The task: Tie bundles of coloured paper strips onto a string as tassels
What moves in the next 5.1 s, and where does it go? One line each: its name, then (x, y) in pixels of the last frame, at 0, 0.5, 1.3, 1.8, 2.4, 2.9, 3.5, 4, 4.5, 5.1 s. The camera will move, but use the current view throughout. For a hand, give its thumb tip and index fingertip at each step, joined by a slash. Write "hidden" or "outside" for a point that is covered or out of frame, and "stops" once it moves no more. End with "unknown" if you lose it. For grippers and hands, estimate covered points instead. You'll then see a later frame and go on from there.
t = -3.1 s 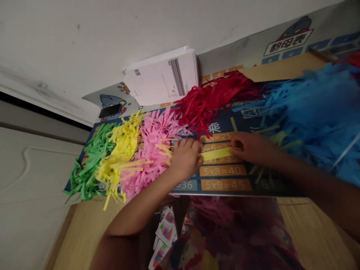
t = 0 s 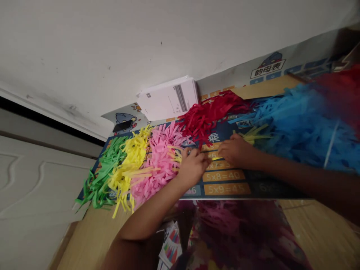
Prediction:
yellow fringed paper tassel: (215, 158) (217, 166) (234, 234) (221, 211) (208, 211) (214, 223) (220, 206) (219, 203) (221, 200) (227, 201)
thin gold twist tie: hidden hidden hidden hidden hidden (232, 117) (214, 153) (217, 164) (220, 165) (226, 171)
left hand: (207, 162)/(209, 160) (213, 168)/(215, 165) (237, 207)/(241, 207) (218, 192)/(223, 194) (207, 179)/(209, 184) (219, 185)/(217, 186) (216, 170)/(215, 170) (217, 170)/(216, 170) (220, 171)/(219, 173) (226, 171)/(228, 174)

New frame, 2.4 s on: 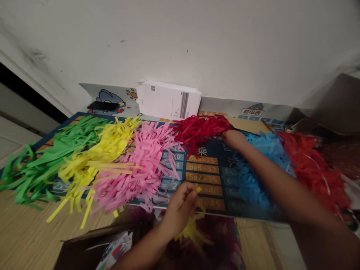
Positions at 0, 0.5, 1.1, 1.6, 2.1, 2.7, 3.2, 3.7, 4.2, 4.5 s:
yellow fringed paper tassel: (192, 224) (196, 237) (203, 220) (201, 216) (202, 214) (209, 215) (209, 216) (209, 222) stops
thin gold twist tie: hidden (221, 139) (203, 166) (203, 177) (206, 179) (214, 185) (212, 185) (212, 191) (208, 193) (210, 190)
left hand: (199, 190)/(196, 196) (210, 198)/(203, 199) (209, 182)/(203, 183) (207, 183)/(203, 183) (210, 185)/(205, 186) (215, 186)/(215, 189) (215, 187)/(216, 186) (220, 193)/(219, 188) (216, 193)/(220, 190) (215, 192)/(217, 188)
right hand: (224, 139)/(223, 140) (225, 141)/(223, 143) (214, 170)/(206, 166) (211, 179)/(205, 178) (214, 180)/(206, 177) (222, 182)/(220, 181) (219, 185)/(216, 182) (219, 188)/(216, 189) (219, 190)/(216, 192) (223, 190)/(220, 190)

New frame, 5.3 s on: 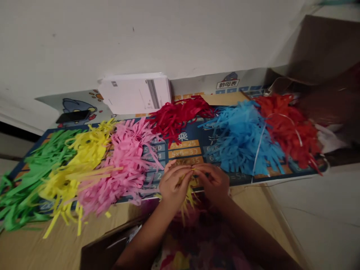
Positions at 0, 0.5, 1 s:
yellow fringed paper tassel: (189, 195) (193, 198) (198, 200)
thin gold twist tie: (190, 171) (194, 177) (202, 177)
left hand: (191, 171)/(193, 172) (195, 174)/(194, 177) (204, 178)/(201, 175)
right hand: (197, 171)/(194, 171) (235, 157)/(231, 156) (302, 127)/(296, 128)

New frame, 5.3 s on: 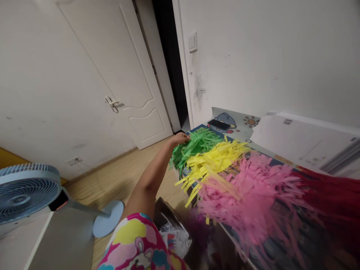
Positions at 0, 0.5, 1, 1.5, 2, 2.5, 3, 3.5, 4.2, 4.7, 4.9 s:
green fringed paper sheet: (194, 144) (194, 142) (194, 144) (192, 144) (192, 145) (195, 144) (196, 144) (190, 135) (224, 111) outside outside
left hand: (191, 137)/(189, 137) (192, 136)/(189, 137) (193, 137)/(189, 138) (191, 139)/(187, 140) (192, 139)/(187, 142) (198, 147)/(197, 143) (194, 144)/(193, 142) (173, 126)/(176, 124) (217, 97)/(227, 98) outside unknown

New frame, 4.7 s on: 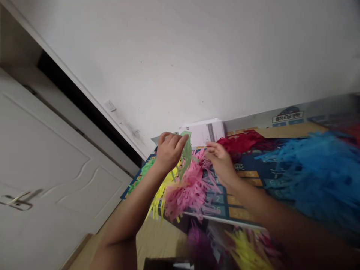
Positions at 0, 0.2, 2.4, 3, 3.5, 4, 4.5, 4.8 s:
green fringed paper sheet: (186, 150) (203, 149) (271, 193) (254, 191) (256, 194) (259, 194) (263, 193) (265, 191)
left hand: (181, 143)/(188, 138) (196, 141)/(204, 137) (254, 204)/(256, 196) (241, 197)/(243, 198) (246, 189)/(242, 192) (246, 189)/(241, 191) (253, 190)/(255, 193) (252, 199)/(252, 198)
right hand: (206, 152)/(208, 144) (207, 193)/(202, 182) (304, 221)/(304, 217) (276, 198)/(271, 202) (269, 191)/(277, 199) (271, 192)/(283, 199) (273, 191)/(279, 194) (279, 190)/(273, 187)

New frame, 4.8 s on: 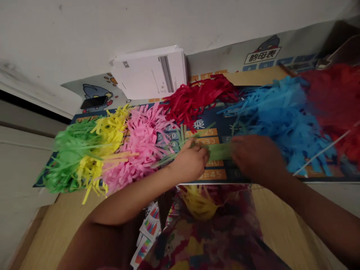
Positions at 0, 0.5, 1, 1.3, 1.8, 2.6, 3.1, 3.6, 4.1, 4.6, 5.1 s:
green fringed paper sheet: (219, 151) (214, 152) (211, 149) (210, 148) (209, 148) (208, 147) (210, 148) (209, 149) (212, 147) (211, 150) (210, 153)
left hand: (206, 162)/(206, 158) (203, 154)/(204, 152) (199, 150)/(199, 152) (199, 148)/(194, 152) (201, 147)/(202, 142) (202, 149)/(199, 152) (199, 151)/(198, 151) (197, 149)/(194, 151) (208, 154)/(204, 152) (202, 153)/(201, 152) (200, 156)/(198, 156)
right hand: (232, 150)/(227, 146) (223, 160)/(219, 152) (222, 147)/(224, 150) (220, 144)/(228, 149) (221, 143)/(224, 142) (215, 148)/(216, 152) (223, 145)/(223, 147) (223, 143)/(227, 146) (217, 145)/(220, 149) (221, 148)/(222, 151) (226, 149)/(226, 151)

